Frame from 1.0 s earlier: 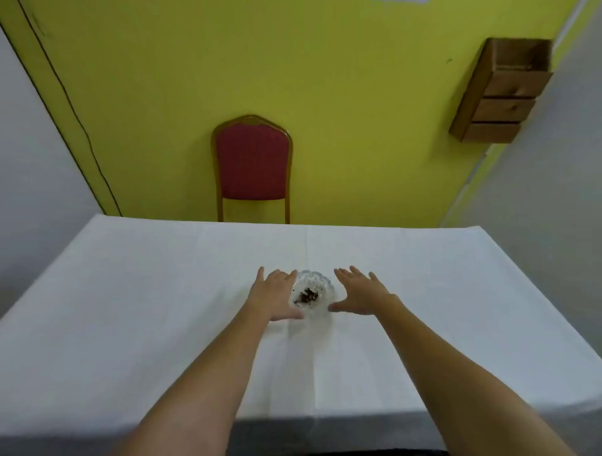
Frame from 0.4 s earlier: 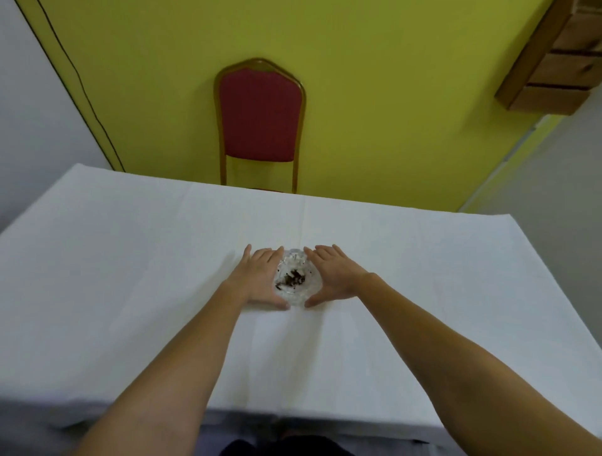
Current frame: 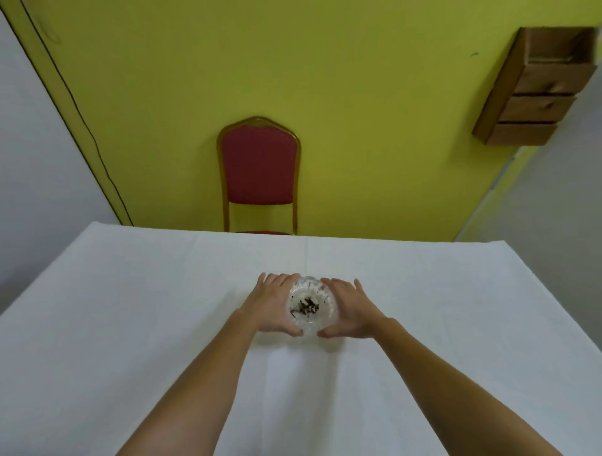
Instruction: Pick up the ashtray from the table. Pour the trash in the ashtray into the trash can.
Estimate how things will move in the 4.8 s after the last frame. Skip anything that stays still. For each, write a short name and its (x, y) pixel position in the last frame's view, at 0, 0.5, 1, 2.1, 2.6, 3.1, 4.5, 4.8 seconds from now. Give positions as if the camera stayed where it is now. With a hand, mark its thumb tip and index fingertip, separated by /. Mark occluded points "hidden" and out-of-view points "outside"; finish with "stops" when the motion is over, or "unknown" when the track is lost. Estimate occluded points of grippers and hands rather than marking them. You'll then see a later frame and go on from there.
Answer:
clear glass ashtray: (310, 305) (375, 296) outside outside outside outside outside outside
dark bits of trash: (307, 307) (368, 299) outside outside outside outside hidden hidden
left hand: (304, 332)/(298, 274) (353, 329)/(364, 254) outside outside outside outside outside outside
right hand: (317, 333)/(323, 277) (375, 329)/(405, 273) outside unknown

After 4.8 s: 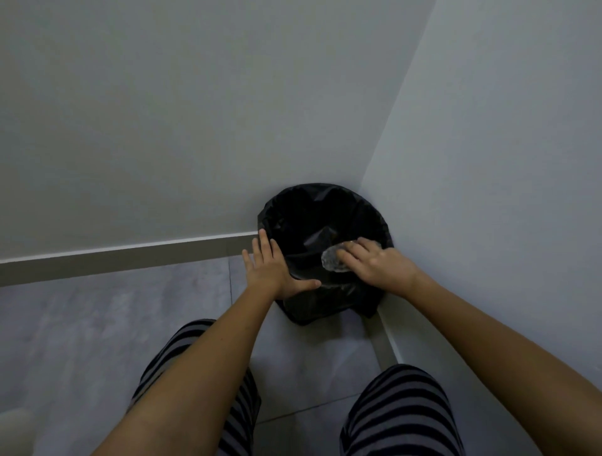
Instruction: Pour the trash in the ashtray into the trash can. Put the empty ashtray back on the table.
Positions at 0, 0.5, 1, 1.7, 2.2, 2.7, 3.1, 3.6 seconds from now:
clear glass ashtray: (339, 259) (353, 268) (360, 240) (339, 245) (310, 183) hidden hidden hidden
left hand: (318, 284)/(269, 237) (322, 285)/(272, 237) (323, 284)/(275, 236) (338, 272)/(318, 219) (316, 225)/(272, 147) unknown
right hand: (356, 256)/(347, 251) (365, 266)/(354, 263) (377, 246)/(370, 223) (341, 247)/(352, 215) (316, 227)/(324, 141) unknown

